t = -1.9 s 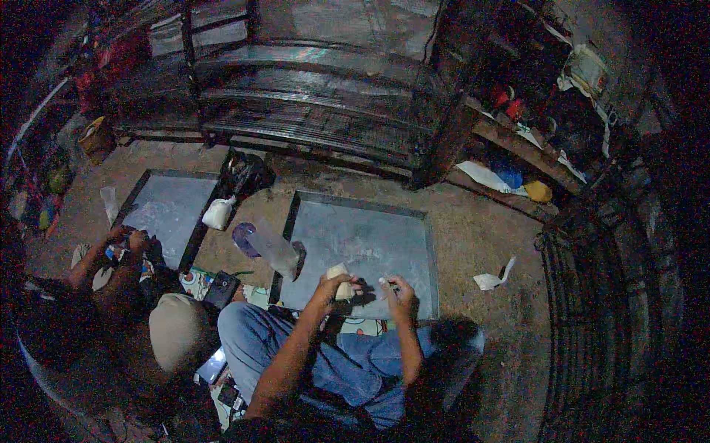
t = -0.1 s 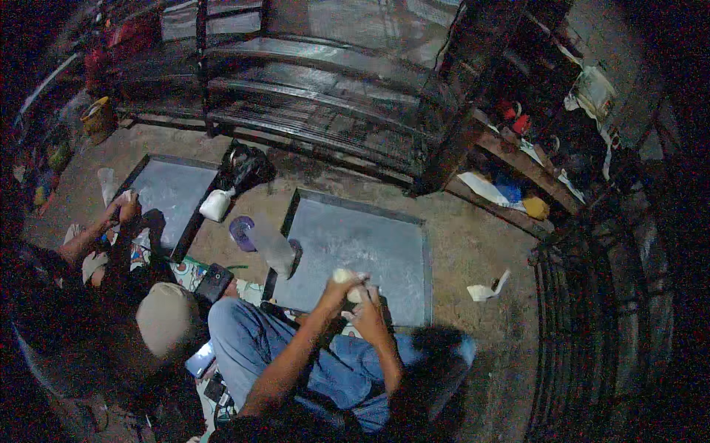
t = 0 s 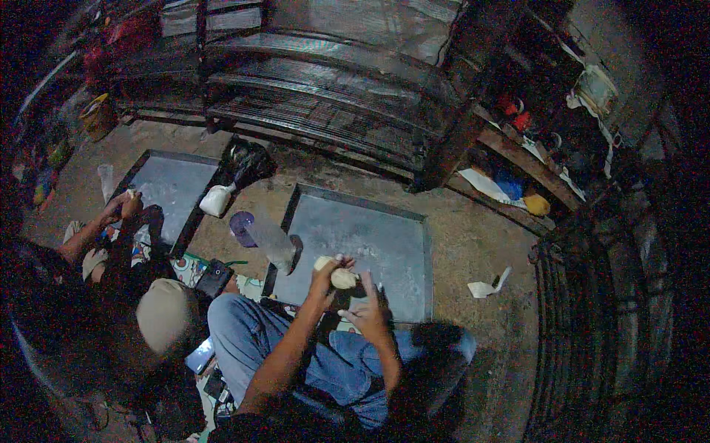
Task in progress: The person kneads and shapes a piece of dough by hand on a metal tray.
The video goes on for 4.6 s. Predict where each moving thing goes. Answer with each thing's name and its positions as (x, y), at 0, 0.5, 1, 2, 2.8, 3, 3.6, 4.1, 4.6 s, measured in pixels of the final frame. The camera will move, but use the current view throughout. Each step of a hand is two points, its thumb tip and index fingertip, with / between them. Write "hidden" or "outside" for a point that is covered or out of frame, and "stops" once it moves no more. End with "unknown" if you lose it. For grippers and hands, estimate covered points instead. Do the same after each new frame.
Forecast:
pale piece of dough: (337, 274) (352, 280) (344, 288) (339, 298) (362, 286) (357, 278) (351, 282) (351, 281) (350, 272)
left hand: (339, 260)/(343, 264) (356, 267)/(363, 260) (345, 265)/(349, 273) (338, 260)/(338, 277) (353, 280)/(352, 277) (343, 278)/(341, 271) (334, 282)/(334, 272) (347, 292)/(350, 272) (346, 284)/(350, 265)
right hand: (346, 311)/(366, 276) (351, 307)/(363, 277) (340, 307)/(349, 286) (324, 320)/(336, 290) (365, 293)/(378, 280) (365, 288)/(375, 272) (363, 285)/(367, 280) (351, 291)/(357, 273) (350, 271)/(361, 256)

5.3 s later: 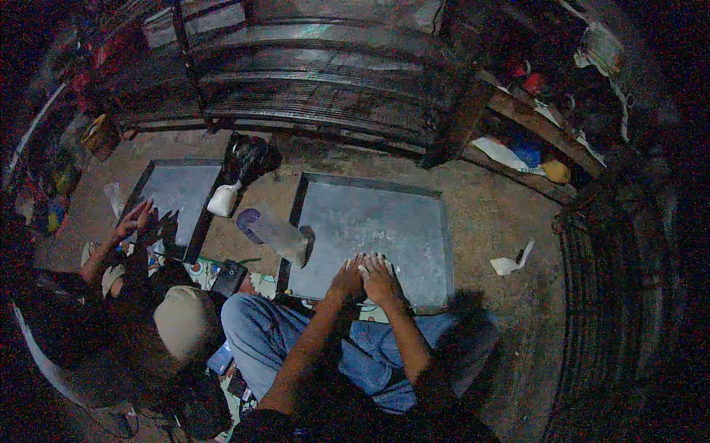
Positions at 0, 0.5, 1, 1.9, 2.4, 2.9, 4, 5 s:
pale piece of dough: (357, 264) (356, 269) (356, 267) (357, 265) (370, 266) (363, 261) (364, 263) (371, 254)
left hand: (366, 285)/(365, 261) (359, 285)/(359, 261) (364, 286)/(358, 255) (353, 280)/(352, 258) (359, 281)/(359, 264) (352, 277)/(354, 263) (352, 262)/(350, 251) (356, 255)/(355, 250)
right hand: (360, 273)/(365, 258) (356, 274)/(359, 260) (352, 267)/(361, 250) (358, 275)/(364, 256) (377, 277)/(376, 258) (367, 281)/(368, 261) (379, 261)/(379, 243) (383, 268)/(379, 253)

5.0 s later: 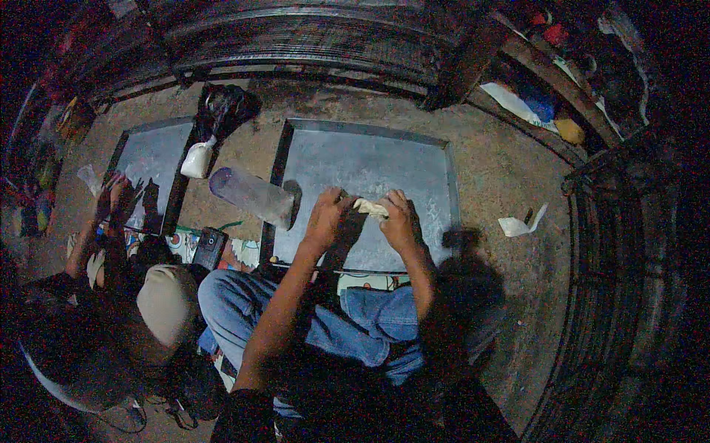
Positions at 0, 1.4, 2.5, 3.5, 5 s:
pale piece of dough: (369, 207) (366, 230) (369, 240) (377, 223) (367, 228)
left hand: (352, 209)/(351, 202) (359, 249)/(357, 237) (361, 246)/(362, 230) (370, 226)/(368, 227) (347, 197)/(352, 200)
right hand: (383, 223)/(379, 205) (376, 247)/(370, 234) (372, 246)/(376, 232) (401, 201)/(404, 210) (373, 241)/(375, 208)

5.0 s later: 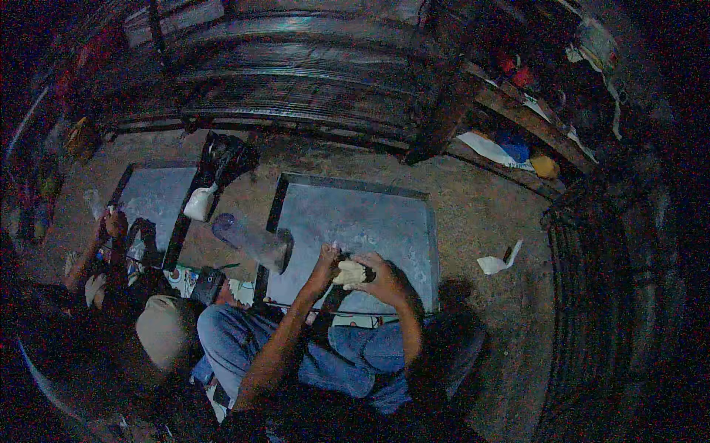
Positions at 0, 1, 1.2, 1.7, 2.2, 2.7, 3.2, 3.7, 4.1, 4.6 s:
pale piece of dough: (352, 274) (349, 267) (345, 270) (345, 274) (348, 271) (375, 266) (323, 265) (339, 264) (337, 265) (351, 271)
left hand: (334, 246)/(339, 249) (344, 263)/(348, 261) (337, 255)/(340, 265) (345, 262)/(340, 268) (336, 242)/(331, 260) (297, 229)/(316, 232) (307, 241)/(327, 237) (338, 256)/(352, 236) (332, 242)/(349, 242) (335, 242)/(361, 238)
right hand: (357, 284)/(358, 255) (361, 267)/(367, 262) (367, 261)/(370, 260) (355, 264)/(360, 273) (365, 255)/(366, 260) (388, 248)/(395, 263) (321, 309)/(321, 290) (352, 277)/(350, 276) (334, 288)/(334, 290) (366, 266)/(369, 260)

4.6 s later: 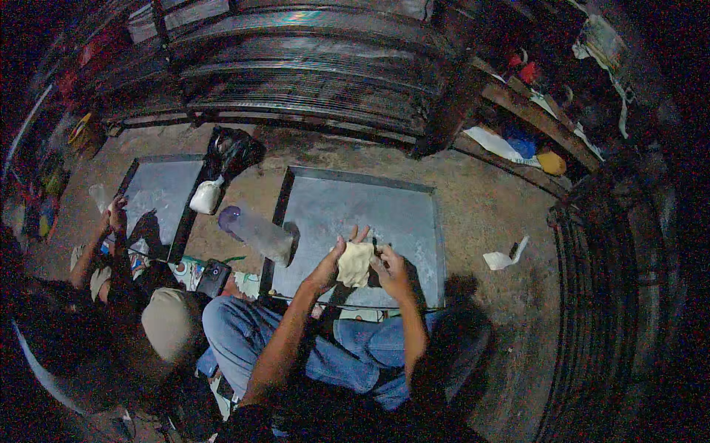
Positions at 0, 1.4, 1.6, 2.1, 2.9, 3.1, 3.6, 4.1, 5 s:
pale piece of dough: (355, 264) (352, 274) (363, 271) (370, 263) (364, 261) (359, 262) (361, 261) (368, 259) (361, 253)
left hand: (339, 234)/(365, 232) (341, 244)/(340, 264) (354, 246)/(354, 264) (364, 265)/(366, 255) (358, 262)/(357, 249) (353, 260)/(355, 249) (352, 263)/(352, 242) (363, 269)/(354, 236) (356, 253)/(359, 250)
right hand: (369, 258)/(372, 253) (370, 249)/(371, 257) (377, 248)/(380, 256) (385, 249)/(378, 250) (376, 258)/(370, 250) (381, 251)/(370, 248) (377, 256)/(371, 246) (376, 239)/(376, 245) (377, 256)/(378, 241)

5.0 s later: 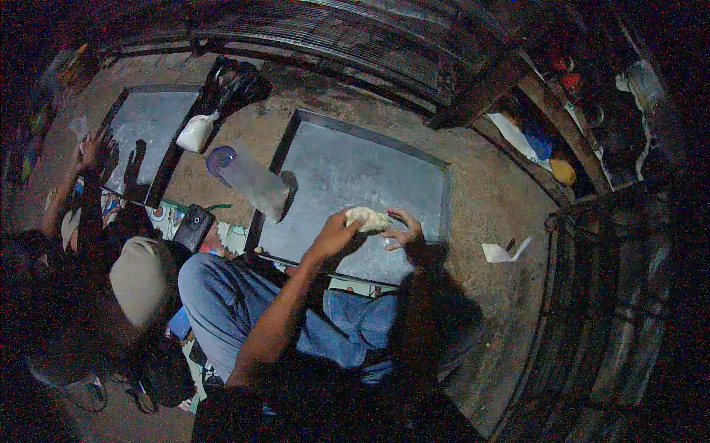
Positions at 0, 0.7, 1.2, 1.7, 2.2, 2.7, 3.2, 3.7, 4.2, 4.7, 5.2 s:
pale piece of dough: (367, 219) (367, 223) (364, 229) (363, 228) (356, 228) (357, 225) (361, 225) (354, 228) (352, 221) stops
left hand: (364, 220)/(367, 216) (360, 230)/(361, 215) (353, 236)/(353, 213) (356, 245)/(358, 227) (350, 244)/(347, 239) (352, 250)/(357, 234) (352, 238)/(353, 229) (340, 238)/(338, 234) (341, 242)/(342, 235) (352, 259)/(352, 233) (349, 271)/(352, 249)
right hand: (384, 225)/(388, 209) (375, 220)/(376, 208) (373, 239)/(373, 219) (359, 247)/(360, 227) (374, 232)/(369, 219) (354, 238)/(356, 232) (371, 230)/(372, 224) (362, 261)/(363, 259) (360, 258)/(363, 257) (371, 246)/(369, 235) (362, 238)/(363, 235)

